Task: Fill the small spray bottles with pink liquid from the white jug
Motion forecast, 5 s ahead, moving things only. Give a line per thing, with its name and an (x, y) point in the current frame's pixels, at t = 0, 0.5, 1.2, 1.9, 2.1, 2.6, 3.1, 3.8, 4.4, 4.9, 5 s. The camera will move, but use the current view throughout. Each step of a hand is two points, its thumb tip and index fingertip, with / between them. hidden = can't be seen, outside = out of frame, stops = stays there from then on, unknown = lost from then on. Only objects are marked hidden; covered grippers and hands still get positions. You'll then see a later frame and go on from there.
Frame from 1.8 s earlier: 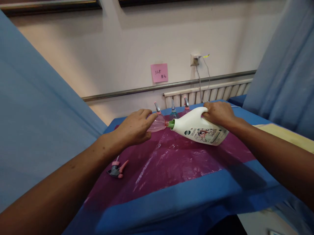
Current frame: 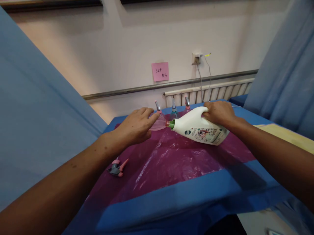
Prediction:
clear pink spray bottle: (156, 123) (157, 123) (157, 123) (157, 123) (158, 123) (158, 123) (159, 123) (159, 123) (161, 122) (163, 123) (164, 123)
left hand: (146, 129)/(159, 116) (146, 129)/(159, 117) (146, 129)/(159, 117) (147, 128)/(159, 117) (147, 128)/(159, 117) (146, 127)/(159, 117) (147, 127)/(160, 117) (149, 124)/(162, 117) (151, 121)/(166, 117) (156, 121)/(170, 118) (158, 119)/(169, 118)

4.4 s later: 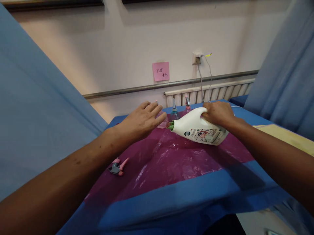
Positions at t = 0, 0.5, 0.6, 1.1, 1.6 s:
white jug with green spout: (201, 127) (201, 128) (202, 128) (202, 127) (207, 125)
left hand: (151, 121)/(166, 117) (156, 121)/(170, 117) (158, 119)/(169, 118) (155, 117)/(168, 115) (158, 129)/(163, 112)
right hand: (202, 113)/(205, 111) (203, 112)/(205, 111) (203, 112)/(205, 111) (205, 112)/(207, 111) (212, 111)/(214, 110)

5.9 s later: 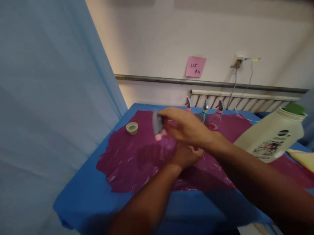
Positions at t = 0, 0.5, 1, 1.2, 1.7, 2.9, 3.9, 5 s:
clear pink spray bottle: hidden (199, 141) (199, 140) (199, 141) (201, 144) (205, 147) (201, 145) (201, 146)
grey and pink spray head with tube: (158, 125) (222, 99) (211, 121) (212, 122) (214, 124) (217, 125) (210, 125) (207, 128)
right hand: (163, 127)/(155, 123) (213, 104)/(213, 101) (206, 129)/(206, 128) (207, 130)/(202, 126) (209, 131)/(202, 128) (214, 131)/(207, 131) (208, 133)/(204, 121) (210, 130)/(204, 120)

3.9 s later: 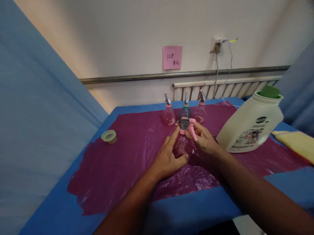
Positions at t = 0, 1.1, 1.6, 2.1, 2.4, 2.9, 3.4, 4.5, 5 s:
clear pink spray bottle: (183, 148) (182, 149) (182, 148) (183, 150) (184, 152) (181, 144) (176, 140) (175, 135) (175, 136)
grey and pink spray head with tube: (186, 125) (185, 129) (183, 129) (187, 126) (189, 127) (186, 126) (174, 124) (173, 118) (173, 118)
left hand: (185, 156)/(178, 127) (185, 158)/(179, 127) (186, 158)/(175, 125) (187, 159)/(176, 126) (187, 164)/(181, 128) (185, 153)/(179, 132) (178, 147)/(177, 127) (171, 143)/(167, 125) (179, 145)/(167, 125)
right hand: (184, 136)/(182, 121) (186, 132)/(182, 119) (182, 135)/(185, 119) (189, 133)/(185, 117) (192, 134)/(184, 120) (186, 134)/(187, 120) (179, 134)/(176, 124) (176, 139)/(181, 131) (178, 141)/(182, 134)

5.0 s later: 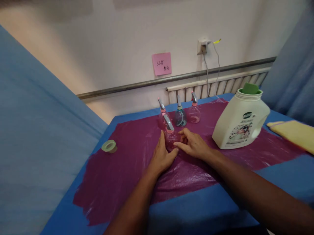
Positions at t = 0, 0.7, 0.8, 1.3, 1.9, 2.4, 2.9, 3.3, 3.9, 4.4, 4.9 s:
left hand: (177, 148)/(163, 130) (164, 140)/(161, 138) (159, 138)/(160, 144) (151, 134)/(150, 150) (163, 137)/(159, 129) (175, 143)/(170, 132) (174, 144)/(172, 131) (176, 146)/(171, 131) (177, 145)/(171, 130) (175, 143)/(169, 130) (160, 134)/(161, 153)
right hand: (175, 144)/(178, 137) (184, 131)/(192, 140) (184, 131)/(192, 140) (189, 125)/(190, 133) (183, 137)/(178, 124) (179, 145)/(175, 131) (179, 145)/(176, 133) (180, 141)/(178, 134) (179, 144)/(174, 132) (178, 142)/(174, 131) (187, 126)/(196, 140)

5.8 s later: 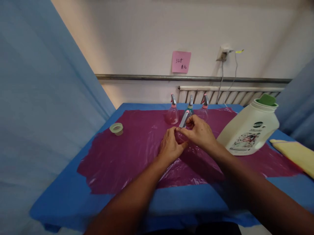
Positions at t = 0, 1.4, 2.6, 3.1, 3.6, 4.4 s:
white jug with green spout: (249, 129) (249, 129) (249, 129) (249, 129) (249, 129) (242, 126)
clear pink spray bottle: (180, 136) (181, 136) hidden (187, 136) (182, 136) (177, 133)
grey and pink spray head with tube: (184, 119) (181, 121) (145, 141) (127, 165) (128, 156) (128, 156)
right hand: (178, 129)/(187, 125) (179, 129)/(188, 113) (151, 138)/(138, 134) (129, 160)/(127, 163) (186, 150)/(180, 142) (254, 127)/(253, 126)

